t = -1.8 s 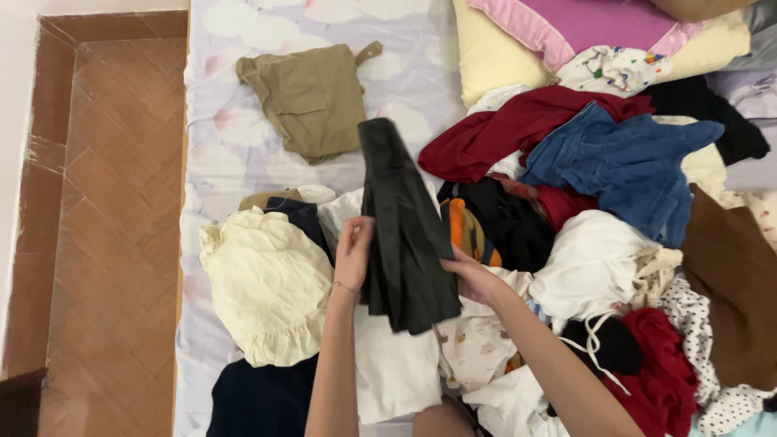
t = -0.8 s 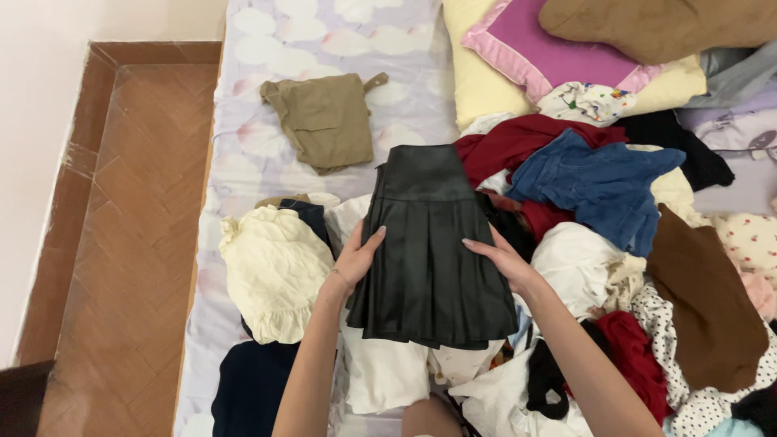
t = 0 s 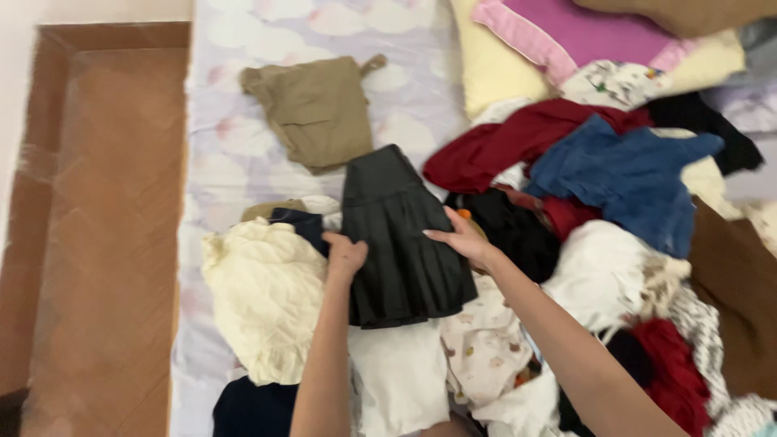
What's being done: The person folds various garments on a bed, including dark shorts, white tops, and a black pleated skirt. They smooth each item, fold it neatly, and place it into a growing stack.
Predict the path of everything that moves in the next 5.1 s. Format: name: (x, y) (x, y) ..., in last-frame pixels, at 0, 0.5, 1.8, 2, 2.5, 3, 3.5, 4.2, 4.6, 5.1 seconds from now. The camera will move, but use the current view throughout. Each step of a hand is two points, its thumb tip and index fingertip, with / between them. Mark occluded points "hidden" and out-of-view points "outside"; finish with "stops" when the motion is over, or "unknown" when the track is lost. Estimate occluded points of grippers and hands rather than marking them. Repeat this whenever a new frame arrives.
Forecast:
black pleated skirt: (398, 240) (399, 238) outside stops
black halter top: (510, 231) (510, 231) outside outside outside outside outside (675, 398) (758, 377) (769, 405)
left hand: (358, 244)/(318, 232) (419, 245)/(404, 209) outside outside unknown
right hand: (428, 233)/(431, 213) (527, 275)/(539, 232) outside unknown

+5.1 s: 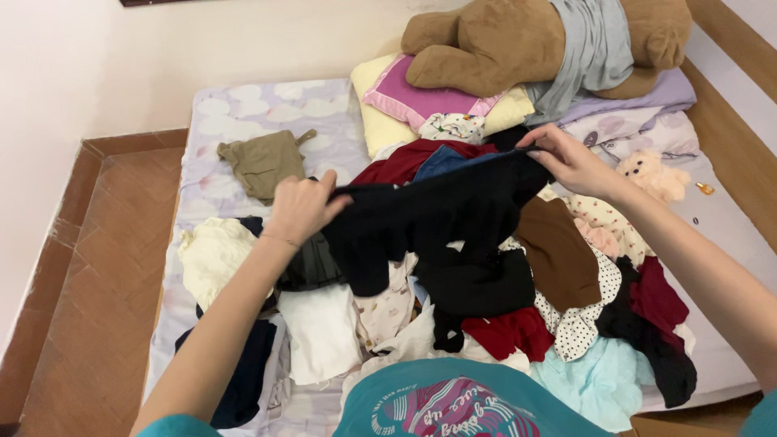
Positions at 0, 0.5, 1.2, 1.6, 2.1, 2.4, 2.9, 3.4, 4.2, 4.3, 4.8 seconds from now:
black halter top: (431, 212) (419, 222) (471, 203) (459, 213) (455, 145) (495, 157) (465, 202) (494, 260) (443, 271) (443, 273) (445, 259)
left hand: (347, 195)/(327, 190) (348, 175)/(343, 172) (433, 218)/(445, 179) (402, 213)/(397, 201) (371, 134)/(348, 128) (315, 129)/(292, 129) (348, 151)/(331, 149) (343, 171)/(324, 171) (406, 296)/(389, 282) (405, 290)/(390, 273) (404, 244)/(399, 254)
right hand: (533, 157)/(524, 146) (529, 233)/(501, 205) (494, 128)/(487, 102) (543, 123)/(541, 112) (591, 84)/(601, 60) (680, 69)/(697, 52) (610, 135)/(598, 120) (704, 149)/(675, 134) (492, 278)/(506, 269) (489, 272)/(503, 262) (498, 239)/(499, 239)

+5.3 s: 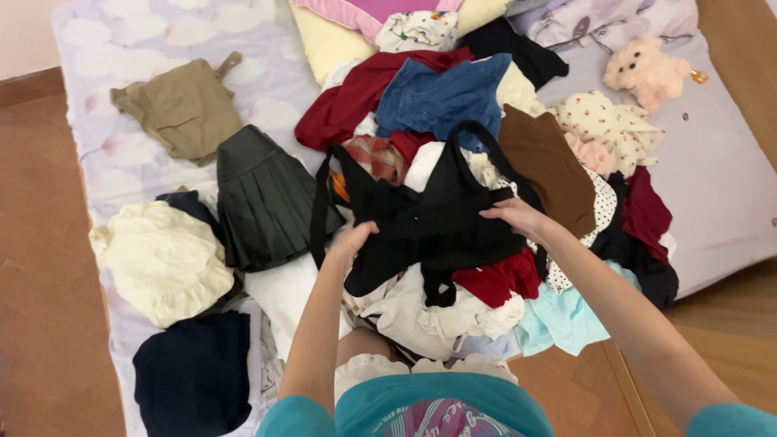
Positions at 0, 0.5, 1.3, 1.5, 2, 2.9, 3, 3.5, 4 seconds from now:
black halter top: (425, 227) (430, 233) (453, 242) (452, 244) (438, 236) (441, 137) (439, 139) (455, 171) (416, 161)
left hand: (376, 224)/(369, 230) (363, 229)/(358, 244) (422, 218)/(426, 218) (417, 230)/(414, 233) (437, 232)/(427, 231) (416, 141)/(405, 100) (414, 143)/(414, 122) (447, 134)/(454, 105) (279, 148)/(313, 72)
right hand: (483, 212)/(481, 213) (478, 217)/(492, 213) (479, 237)/(479, 230) (488, 240)/(479, 235) (489, 246)/(479, 233) (473, 126)/(468, 102) (476, 124)/(468, 99) (520, 123)/(526, 80) (468, 86)/(465, 38)

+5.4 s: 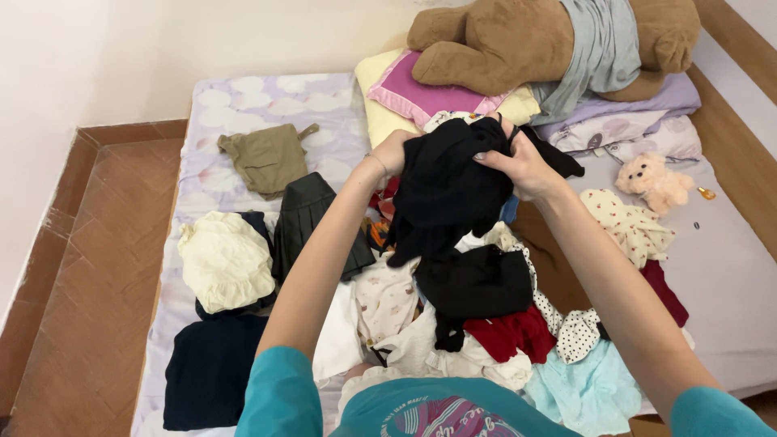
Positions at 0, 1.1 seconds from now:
black halter top: (449, 188) (332, 222)
left hand: (424, 150)/(434, 151) (312, 202)/(321, 198)
right hand: (476, 156)/(473, 129) (336, 185)/(336, 180)

